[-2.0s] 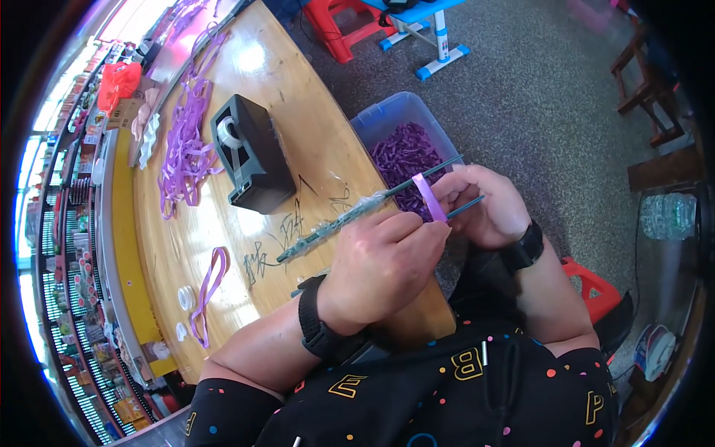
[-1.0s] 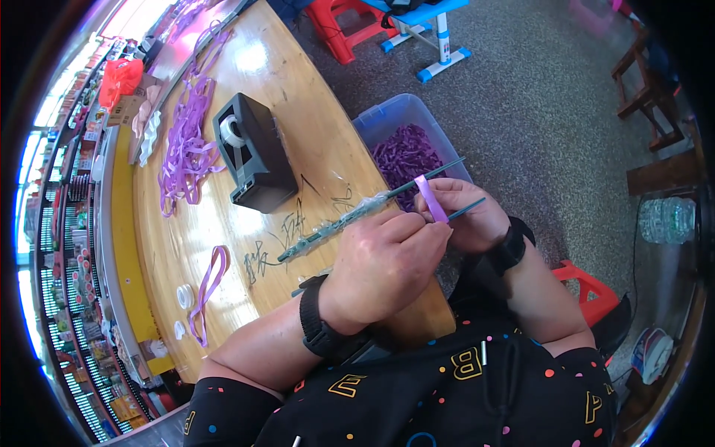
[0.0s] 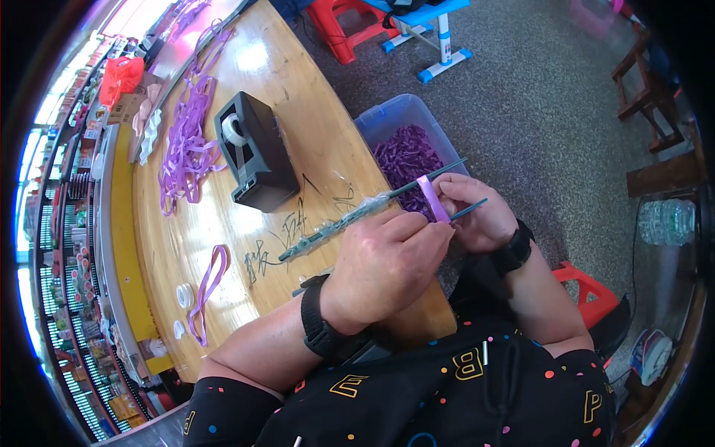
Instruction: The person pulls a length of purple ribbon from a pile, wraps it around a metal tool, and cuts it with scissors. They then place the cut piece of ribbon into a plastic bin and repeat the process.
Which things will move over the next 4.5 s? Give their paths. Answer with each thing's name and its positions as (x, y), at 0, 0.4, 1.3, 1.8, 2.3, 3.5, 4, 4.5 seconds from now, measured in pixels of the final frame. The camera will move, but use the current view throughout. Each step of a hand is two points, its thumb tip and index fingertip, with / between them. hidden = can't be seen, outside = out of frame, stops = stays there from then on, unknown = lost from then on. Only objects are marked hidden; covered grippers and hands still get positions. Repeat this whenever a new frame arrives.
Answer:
purple ribbon: (432, 199) (433, 199) (518, 176) (533, 221) (498, 226) hidden hidden hidden
purple ribbon: hidden hidden hidden hidden hidden hidden (231, 143) (132, 158)
right hand: (446, 185)/(433, 191) (440, 179)/(424, 195) (529, 152)/(514, 165) (547, 205)/(529, 215) (511, 238)/(502, 224) (504, 252)/(496, 246) stops

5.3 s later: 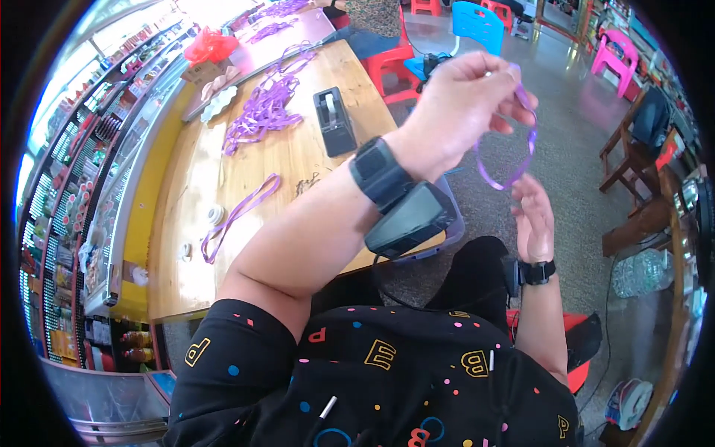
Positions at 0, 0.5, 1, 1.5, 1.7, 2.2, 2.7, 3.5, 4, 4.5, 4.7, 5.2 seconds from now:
purple ribbon: (525, 151) (441, 149) (447, 151) (437, 178) (438, 179) (440, 172) (446, 170) (464, 186) (455, 156) (451, 131) (443, 145) (445, 157)
left hand: (510, 72)/(518, 80) (414, 111)/(413, 118) (417, 125)/(413, 128) (428, 140)/(420, 142) (435, 145)/(425, 149) (443, 137)/(436, 145) (444, 138)/(445, 138) (442, 143)/(446, 140) (443, 155)/(453, 152) (451, 137)/(453, 141) (444, 133)/(446, 138) (432, 131)/(431, 137)
right hand: (522, 198)/(521, 180) (467, 174)/(461, 178) (474, 182)/(471, 186) (451, 199)/(447, 202) (450, 201)/(446, 204) (447, 188)/(443, 185) (457, 189)/(452, 189) (479, 192)/(474, 197) (470, 122)/(462, 126) (453, 89)/(443, 93) (461, 80)/(451, 78) (460, 169)/(455, 160)

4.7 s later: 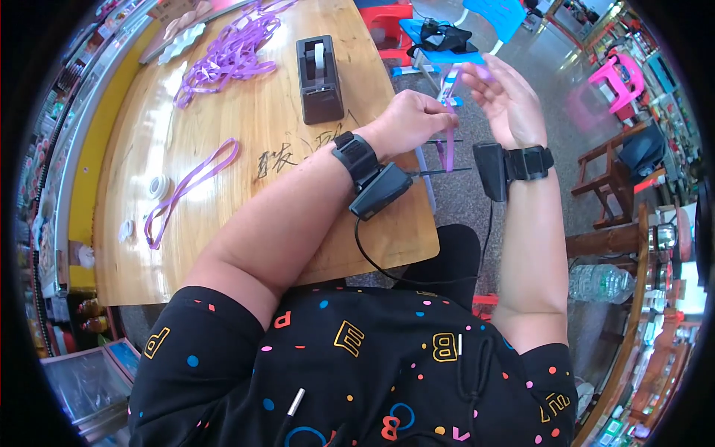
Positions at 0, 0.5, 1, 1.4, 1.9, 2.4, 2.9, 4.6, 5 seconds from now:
purple ribbon: (450, 134) (444, 143) (443, 149) (444, 160) (450, 172) (457, 190) (472, 187) (455, 179) (453, 181)
left hand: (455, 121)/(454, 127) (438, 113)/(433, 118) (425, 119)/(424, 123) (447, 127)/(440, 124) (448, 139)/(440, 137) (452, 151)/(453, 149) (445, 185)/(455, 177) (447, 130)/(438, 124) (446, 138)/(435, 139)
right hand: (495, 69)/(481, 62) (456, 159)/(452, 148) (443, 148)/(435, 130) (438, 171)/(433, 171) (458, 191)/(451, 195) (463, 200)/(455, 213) (488, 190)/(483, 208) (464, 200)/(461, 192) (459, 210)/(454, 199)

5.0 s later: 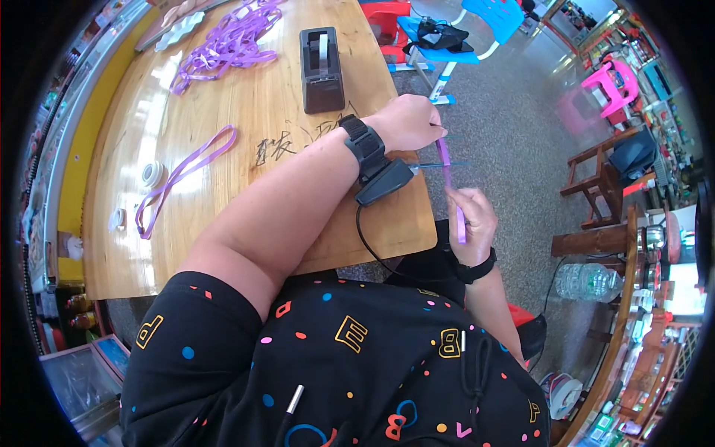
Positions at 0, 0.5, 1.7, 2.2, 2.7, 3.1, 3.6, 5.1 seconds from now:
purple ribbon: (448, 174) (451, 177) (478, 141) (482, 139) (450, 142) (450, 139) (441, 146) (437, 152)
left hand: (441, 132)/(430, 132) (441, 133)/(430, 132) (461, 164)/(467, 156) (466, 157)/(458, 156) (460, 120)/(456, 132) (455, 112)/(452, 121) (433, 118)/(426, 117) (440, 135)/(440, 130)
right hand: (453, 202)/(449, 191) (460, 201)/(459, 191) (498, 122)/(496, 115) (501, 119)/(499, 113) (461, 147)/(458, 141) (453, 134)/(448, 133) (457, 149)/(453, 144) (438, 169)/(431, 172)

